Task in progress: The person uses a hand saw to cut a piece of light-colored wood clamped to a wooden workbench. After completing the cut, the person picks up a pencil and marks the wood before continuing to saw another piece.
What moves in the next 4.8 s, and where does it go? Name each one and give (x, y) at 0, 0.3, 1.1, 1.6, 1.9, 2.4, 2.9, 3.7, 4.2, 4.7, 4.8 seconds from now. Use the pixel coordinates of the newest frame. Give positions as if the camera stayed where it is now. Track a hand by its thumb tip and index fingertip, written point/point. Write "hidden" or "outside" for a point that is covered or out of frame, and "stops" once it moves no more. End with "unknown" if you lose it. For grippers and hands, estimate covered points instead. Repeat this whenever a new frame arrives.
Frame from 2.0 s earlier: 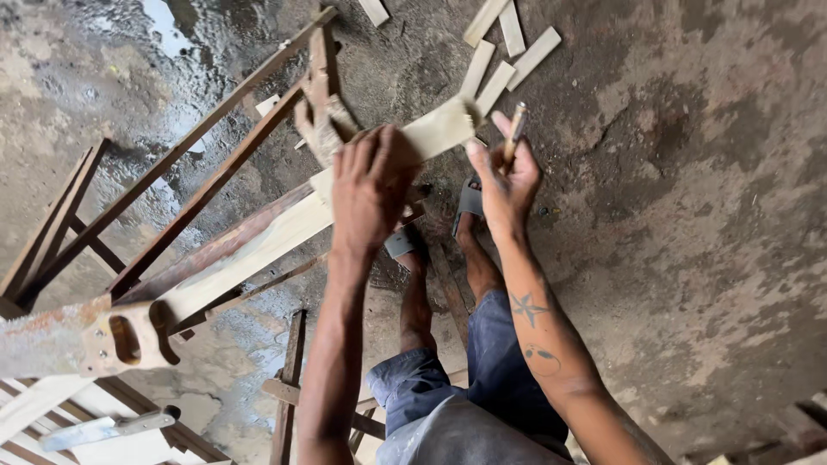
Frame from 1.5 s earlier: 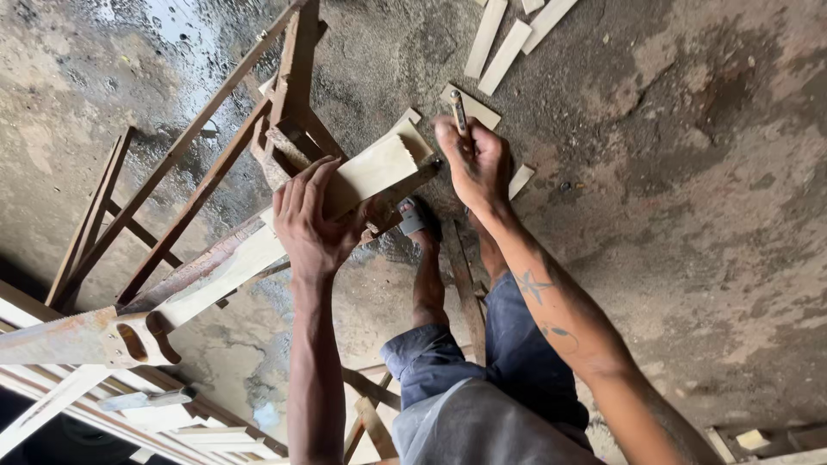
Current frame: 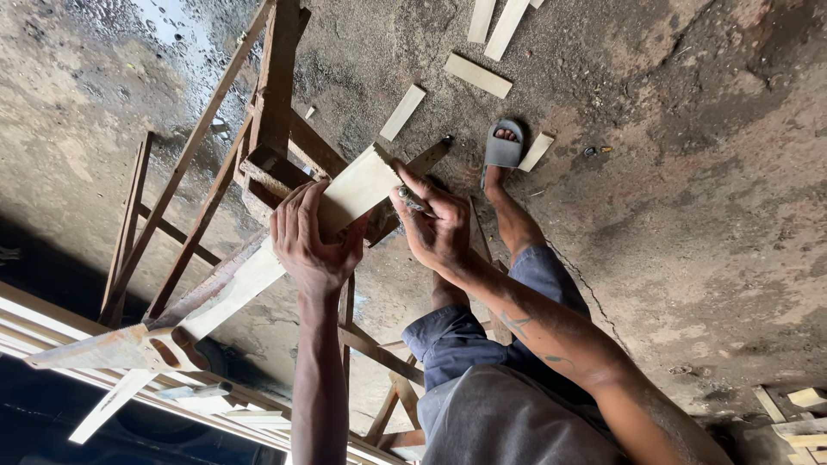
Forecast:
pencil: (413, 199) (423, 195) (408, 143) (279, 200) (285, 206) (267, 192) (279, 210) (275, 212) (281, 200) (281, 197) (287, 204)
short light wood piece: (333, 203) (342, 203) (405, 134) (407, 103) (411, 109) (435, 88) (440, 96) (434, 98) stops
left hand: (364, 211)/(323, 182) (370, 212)/(326, 180) (420, 144)/(391, 114) (455, 96)/(436, 64) (461, 100)/(450, 60) (446, 98)/(445, 73) (448, 104)/(442, 69) (442, 105)/(437, 73) (437, 104)/(431, 72) stops
right hand: (399, 195)/(401, 164) (409, 188)/(409, 164) (380, 143)/(392, 140) (291, 214)/(290, 211) (304, 226)/(301, 218) (273, 206)/(276, 195) (301, 233)/(295, 227) (299, 237)/(292, 231) (303, 224)/(299, 220) stops

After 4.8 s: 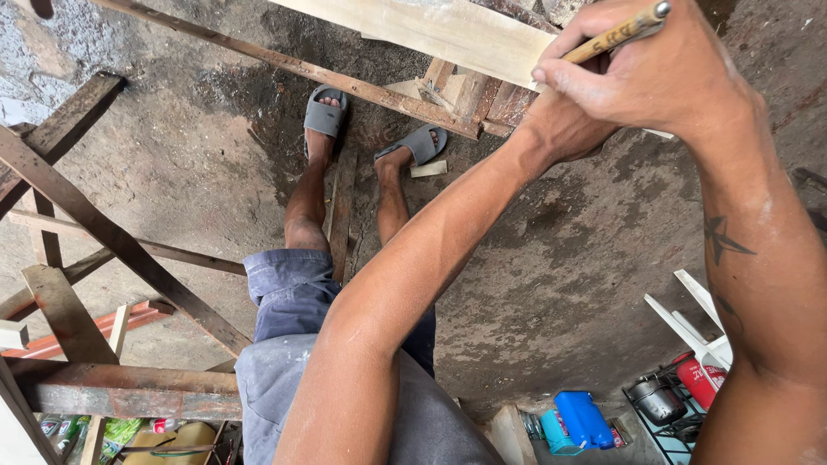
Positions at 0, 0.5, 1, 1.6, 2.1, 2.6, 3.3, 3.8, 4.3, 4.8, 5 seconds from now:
pencil: (610, 40) (659, 6) (612, 39) (558, 36) hidden hidden (328, 204) (50, 150) outside outside outside
short light wood piece: (607, 96) (604, 91) (569, 87) (561, 88) (594, 94) (612, 190) (100, 184) outside outside outside outside
left hand: (613, 101)/(624, 84) (603, 102)/(612, 85) (589, 89)/(592, 76) (594, 113)/(599, 89) (590, 97)/(624, 57) (587, 203)/(633, 168) (159, 208)/(79, 187) outside outside outside outside
right hand: (555, 70)/(558, 63) (599, 26)/(593, 22) (544, 61)/(554, 56) (515, 79)/(521, 65) (711, 64)/(705, 71) (764, 367)/(741, 331) (317, 207)/(341, 227) (64, 167)/(98, 159) outside outside outside

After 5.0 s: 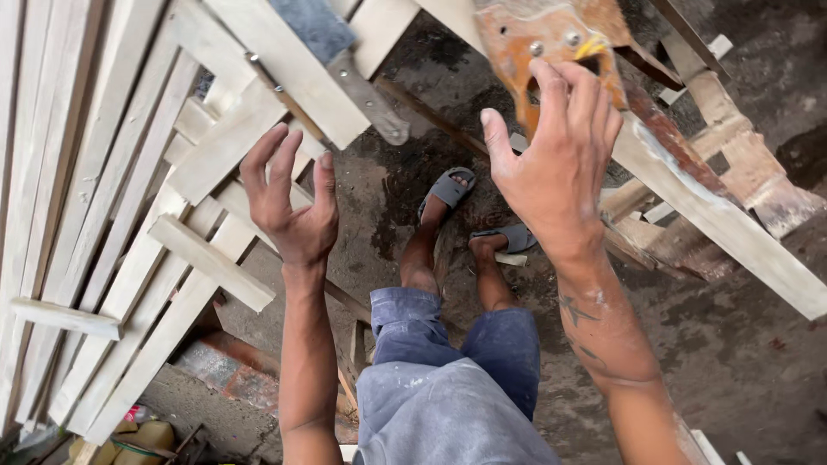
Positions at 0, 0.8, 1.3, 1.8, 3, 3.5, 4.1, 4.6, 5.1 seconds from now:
hand saw with orange wooden handle: (549, 32) (690, 48) outside (771, 354) (765, 324) (778, 328) (787, 329) (778, 331) (763, 327)
long light wood plank: (678, 194) (678, 194) (634, 158) (666, 186) (664, 188) (673, 199) (682, 201) (681, 201) (670, 197)
left hand: (325, 158)/(298, 134) (564, 167)/(564, 133) (687, 196)/(684, 177) (708, 211)/(709, 200) (732, 185)/(728, 159) (739, 185)/(724, 164) (747, 189)/(733, 168) (739, 190)/(734, 168) (726, 185)/(733, 158)
right hand: (488, 123)/(524, 80) (591, 211)/(612, 199) (737, 462)/(784, 457) (683, 429)/(682, 408) (686, 404)/(671, 392) (695, 416)/(677, 400) (700, 429)/(681, 415) (695, 429)/(679, 417) (683, 420)/(667, 408)

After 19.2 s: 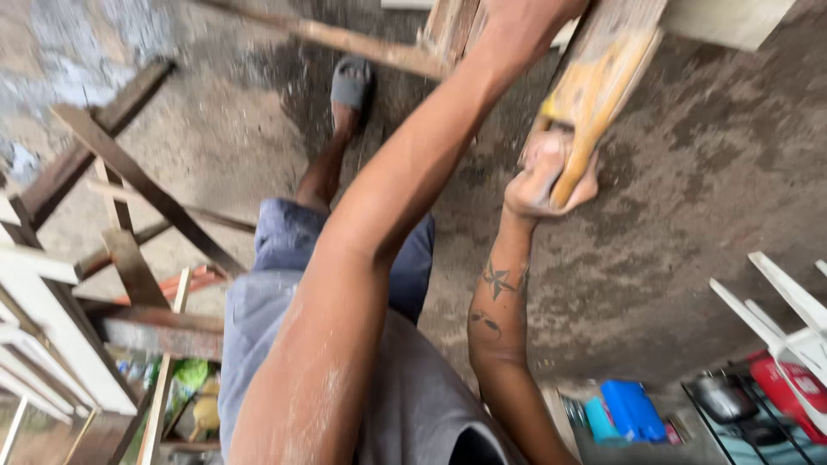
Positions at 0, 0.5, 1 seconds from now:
hand saw with orange wooden handle: (614, 45) (615, 57) (537, 143)
right hand: (554, 166)/(579, 162) (546, 200)/(565, 202) (480, 291)/(490, 277)

